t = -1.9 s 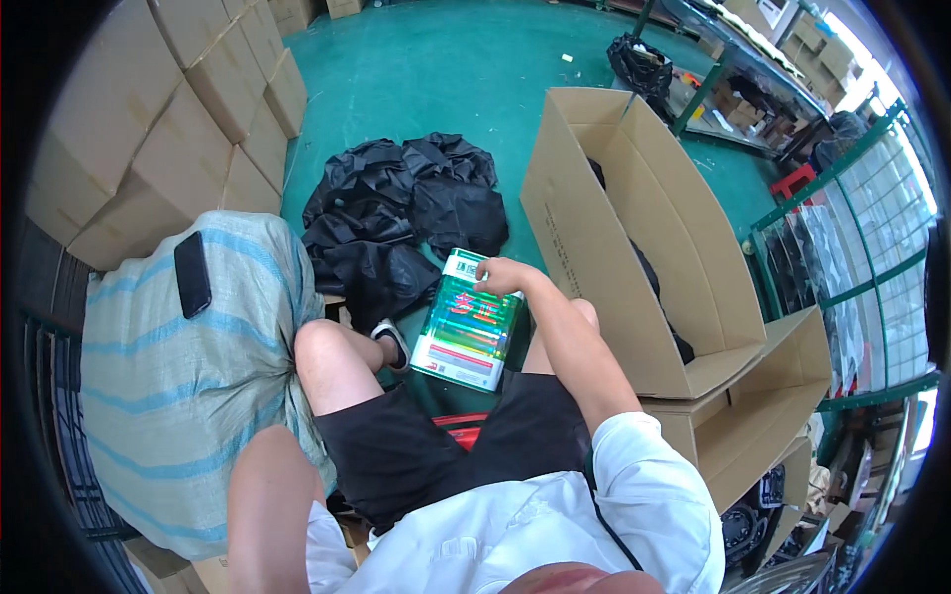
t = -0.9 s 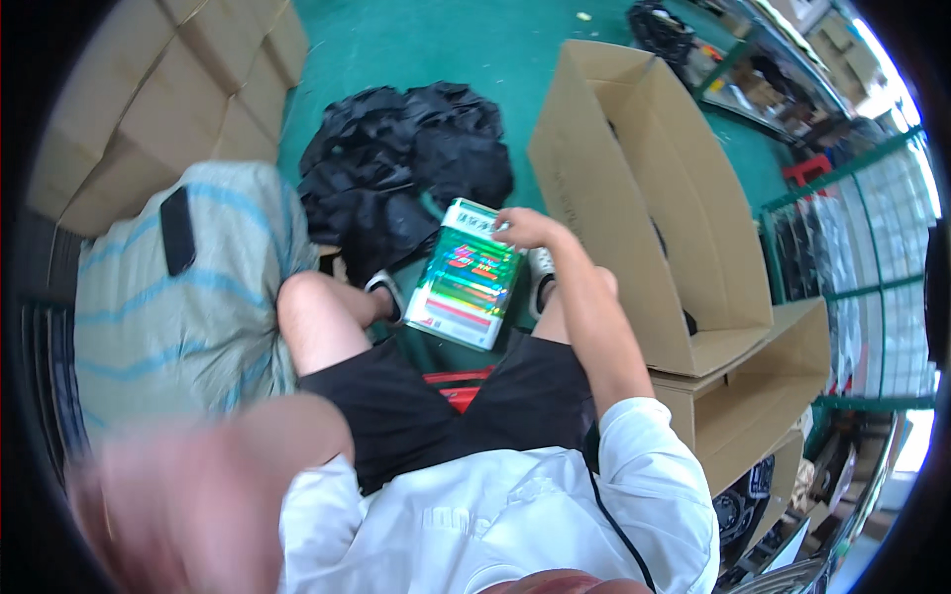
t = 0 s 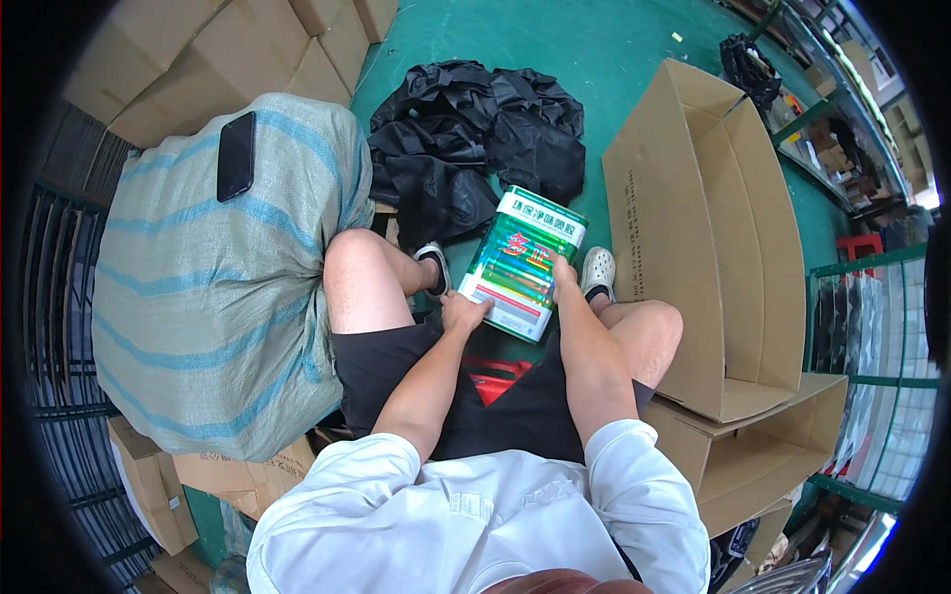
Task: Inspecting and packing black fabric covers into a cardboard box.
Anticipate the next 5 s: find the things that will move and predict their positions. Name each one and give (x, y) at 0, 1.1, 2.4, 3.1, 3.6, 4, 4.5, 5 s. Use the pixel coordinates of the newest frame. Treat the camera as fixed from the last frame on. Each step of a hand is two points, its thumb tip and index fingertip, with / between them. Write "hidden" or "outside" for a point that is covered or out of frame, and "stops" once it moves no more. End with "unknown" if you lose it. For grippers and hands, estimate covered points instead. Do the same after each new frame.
green and white metal tin: (522, 264) (554, 261) stops
black fabric cover: (443, 203) (476, 189) (493, 196) (525, 185) (563, 163) (546, 153) (519, 199) (529, 178)
left hand: (500, 301)/(463, 291) (448, 197)/(438, 204) (437, 141)/(476, 136) (492, 150)/(491, 150) (562, 203)/(556, 158) (515, 149)/(531, 145) (491, 157)/(516, 162) (494, 141)/(507, 142)
right hand: (559, 252)/(561, 262) (616, 246)/(620, 237) (564, 208)/(566, 167) (589, 201)/(571, 176) (532, 228)/(530, 200) (576, 181)/(585, 154) (586, 166)/(593, 155) (595, 178)/(605, 178)

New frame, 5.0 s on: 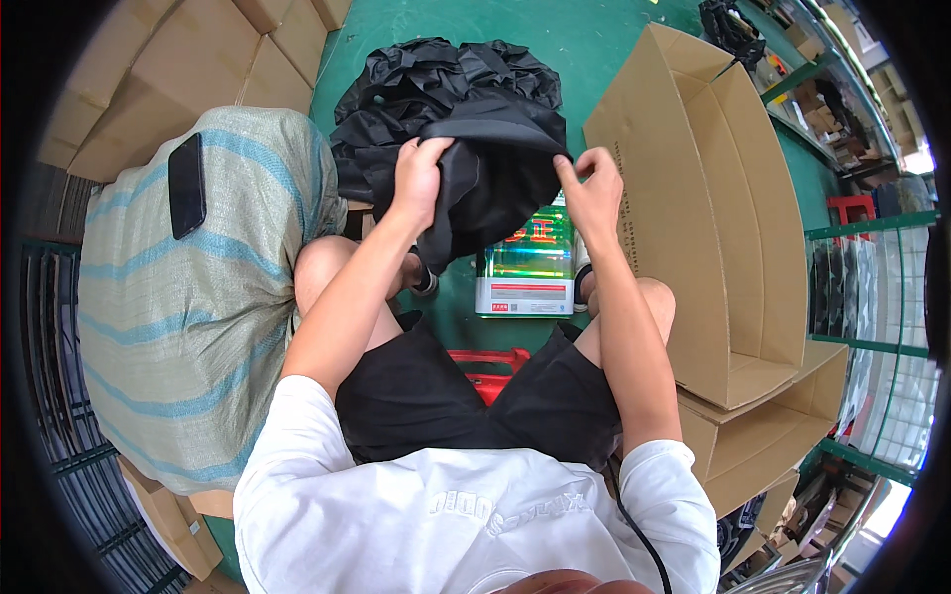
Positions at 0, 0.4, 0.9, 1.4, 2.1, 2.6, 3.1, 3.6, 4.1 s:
black fabric cover: (493, 175) (493, 201) (543, 200) (571, 252) (565, 293) (572, 458) (550, 246) (526, 231) (525, 239)
left hand: (450, 138)/(464, 136) (531, 233)/(533, 218) (484, 172)/(490, 147) (527, 236)/(553, 222) (523, 246)/(531, 251) (466, 485)/(462, 462) (504, 186)/(509, 198) (484, 164)/(477, 178) (475, 185)/(478, 192)
right hand: (565, 163)/(577, 161) (527, 178)/(522, 167) (606, 165)/(578, 150) (649, 205)/(623, 190) (668, 231)/(660, 229) (735, 422)/(719, 418) (591, 181)/(591, 184) (563, 173)/(573, 177) (581, 199)/(579, 202)

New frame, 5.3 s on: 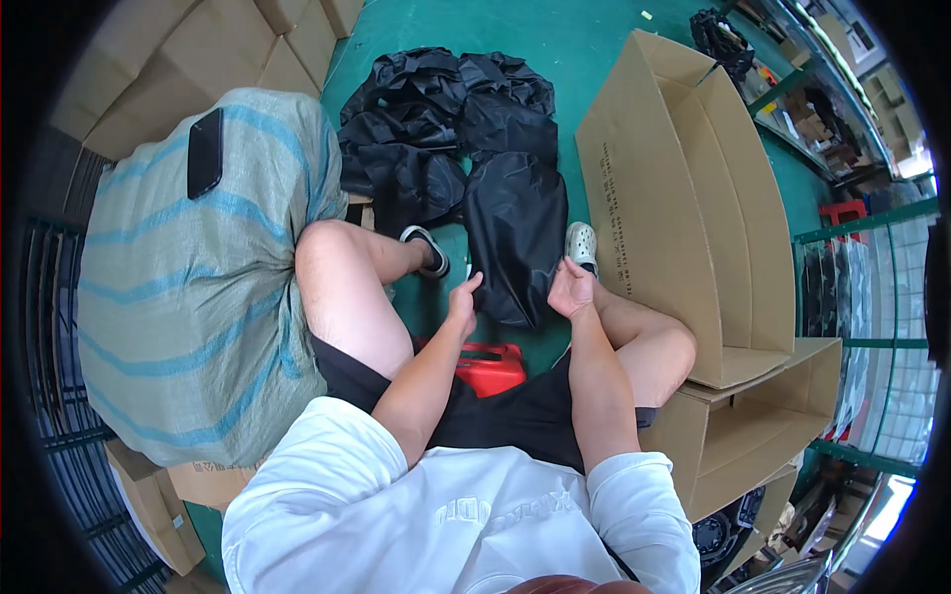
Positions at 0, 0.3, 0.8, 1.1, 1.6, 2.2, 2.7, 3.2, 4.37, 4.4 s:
left hand: (475, 273)/(481, 278) (460, 259)/(477, 256) (470, 268)/(480, 269) (453, 284)/(455, 291) (446, 282)/(440, 287) (519, 277)/(507, 238) (542, 193)/(531, 159) (528, 255)/(524, 219) (470, 238)/(456, 213) (455, 229)/(436, 207)
right hand: (577, 259)/(557, 252) (582, 256)/(561, 242) (574, 271)/(569, 272) (572, 286)/(568, 294) (576, 278)/(584, 283) (542, 275)/(568, 268) (539, 276)/(564, 270) (524, 270)/(547, 247) unknown

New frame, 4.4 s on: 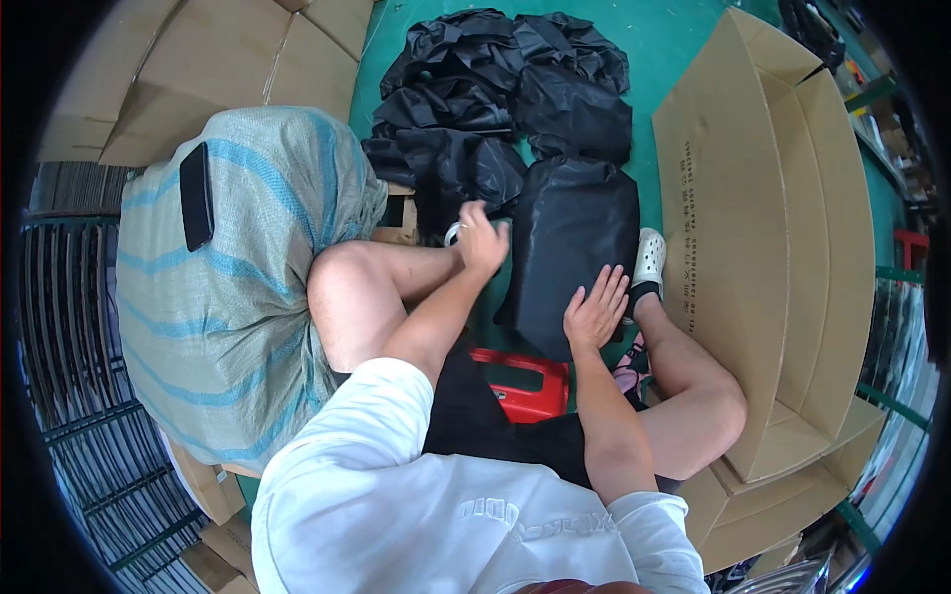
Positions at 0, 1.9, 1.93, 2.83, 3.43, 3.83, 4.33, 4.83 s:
black fabric cover: (464, 175) (468, 173) (467, 172) (453, 168) (490, 143) (557, 117) (514, 116) (532, 160)
left hand: (509, 233)/(488, 208) (451, 196)/(420, 199) (449, 196)/(419, 199) (429, 156)/(428, 165) (450, 76)/(473, 94) (530, 68)/(562, 81) (455, 78)/(459, 116) (494, 81)/(445, 31)

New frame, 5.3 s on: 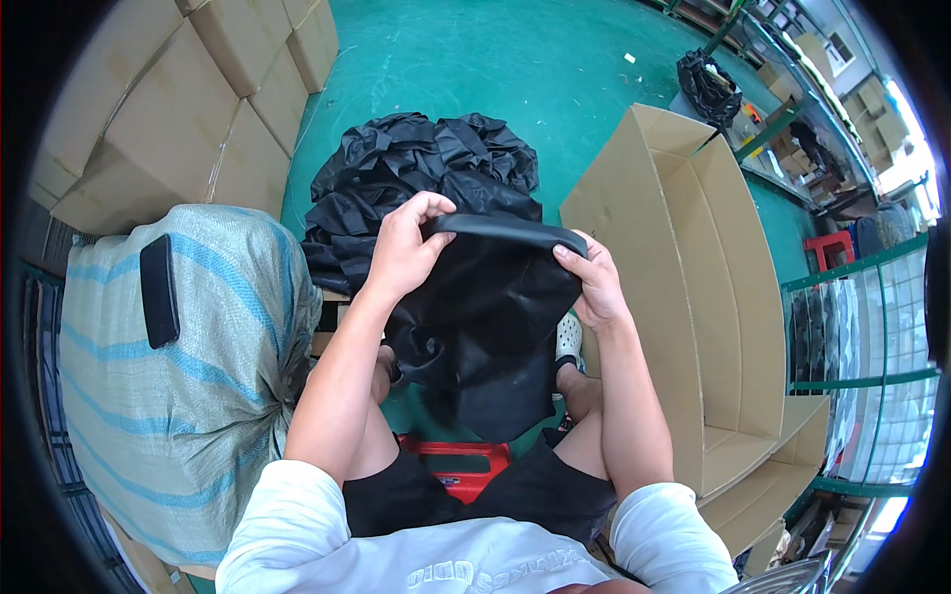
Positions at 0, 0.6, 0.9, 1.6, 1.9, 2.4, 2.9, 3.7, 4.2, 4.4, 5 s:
black fabric cover: (483, 297) (437, 270) (425, 256) (490, 278) (513, 271) (478, 282) (467, 277) (470, 337) (506, 561) (523, 479) (501, 349)
left hand: (452, 230)/(450, 213) (431, 222)/(432, 227) (432, 222)/(452, 204) (433, 206)/(480, 224) (459, 237)/(470, 241) (386, 199)/(416, 210) (372, 198)/(403, 192) (402, 305)/(421, 298) (352, 555)/(363, 536) (410, 449)/(432, 422) (454, 265)/(461, 270)
right hand: (557, 252)/(554, 240) (421, 365)/(443, 367) (524, 266)/(526, 261) (551, 250)/(535, 227) (588, 226)/(571, 212) (582, 321)/(526, 274) (547, 235)/(525, 236) (535, 302)/(537, 301) (617, 543)/(617, 526) (618, 443)/(616, 440) (554, 281)/(553, 284)

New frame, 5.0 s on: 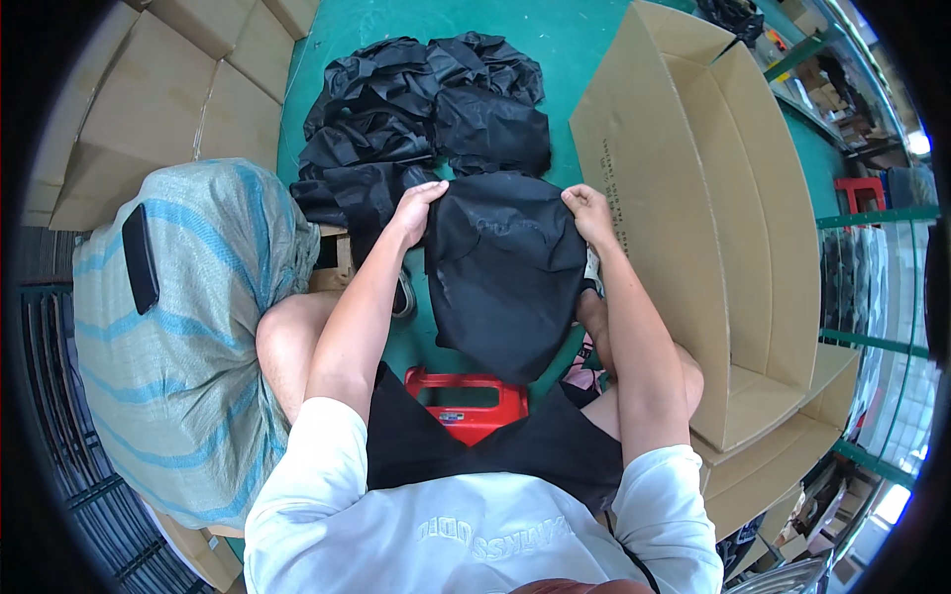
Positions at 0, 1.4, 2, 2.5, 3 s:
left hand: (446, 182)/(455, 187) (432, 304)/(439, 316) (516, 323)/(503, 277) (469, 284)/(449, 263) (367, 218)/(368, 224)
right hand: (561, 194)/(560, 198) (565, 312)/(574, 306) (593, 251)/(595, 240) (520, 270)/(525, 245) (516, 263)/(521, 240)

